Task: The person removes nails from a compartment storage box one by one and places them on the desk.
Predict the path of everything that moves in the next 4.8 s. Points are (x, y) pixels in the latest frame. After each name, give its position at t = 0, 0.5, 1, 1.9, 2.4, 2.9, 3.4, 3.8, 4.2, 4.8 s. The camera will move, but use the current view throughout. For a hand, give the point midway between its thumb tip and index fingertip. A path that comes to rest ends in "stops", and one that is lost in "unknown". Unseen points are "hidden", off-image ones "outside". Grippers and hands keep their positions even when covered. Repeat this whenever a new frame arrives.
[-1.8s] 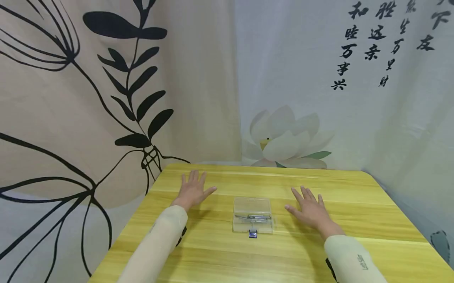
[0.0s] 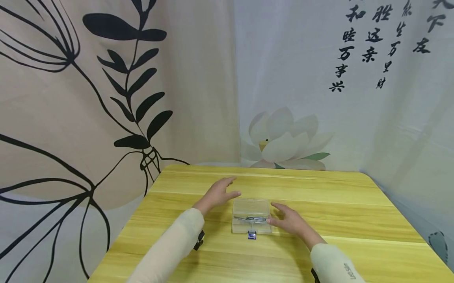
left hand: (235, 185) (241, 193) (243, 203) (245, 208) (247, 210) (248, 214) (247, 215) (248, 216) (249, 218) (251, 219)

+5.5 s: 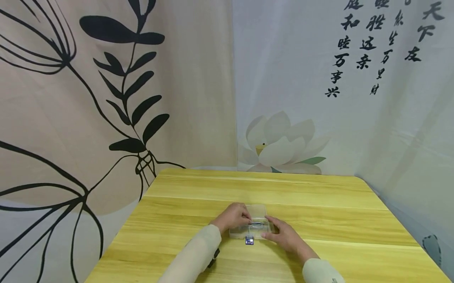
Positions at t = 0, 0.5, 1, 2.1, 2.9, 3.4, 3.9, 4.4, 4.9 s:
thin silver nail: hidden (252, 211) (234, 197) (213, 205) (211, 210) stops
left hand: (247, 222) (241, 210) (223, 196) (202, 202) (201, 209) (199, 209) (200, 206) (210, 197) (225, 195)

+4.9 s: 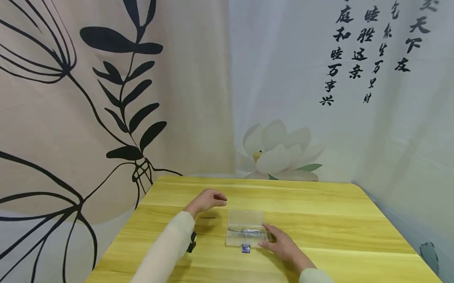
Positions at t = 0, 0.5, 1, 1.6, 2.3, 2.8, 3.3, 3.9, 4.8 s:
left hand: (223, 202) (234, 203) (241, 209) (246, 218) (248, 225) (248, 228) stops

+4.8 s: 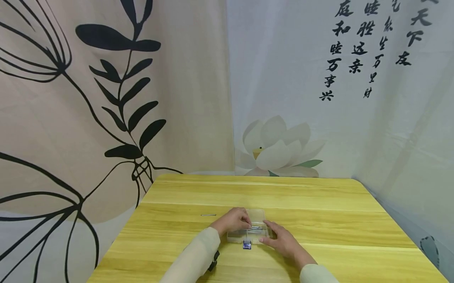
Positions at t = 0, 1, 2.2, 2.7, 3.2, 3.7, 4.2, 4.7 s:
thin silver nail: hidden (246, 211) (221, 206) (212, 206) (209, 211) (208, 214) (209, 217) (209, 218)
left hand: (247, 227) (239, 212) (214, 205) (205, 207) (202, 210) (201, 214) (204, 215) (204, 217)

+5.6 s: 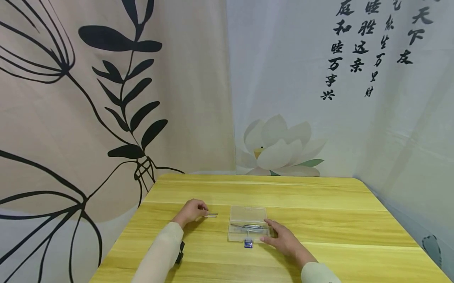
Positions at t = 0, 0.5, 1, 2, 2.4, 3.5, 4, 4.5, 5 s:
left hand: (204, 212) (209, 206) (216, 204) (235, 207) (241, 213) (245, 224) stops

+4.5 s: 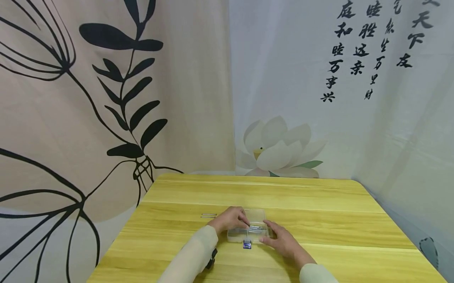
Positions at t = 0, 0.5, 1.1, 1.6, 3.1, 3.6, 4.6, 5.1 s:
thin silver nail: hidden hidden hidden hidden (234, 211) (220, 211) (212, 215) (211, 219)
left hand: (245, 227) (245, 227) (245, 228) (246, 228) (226, 211) (213, 211) (205, 216) (205, 218)

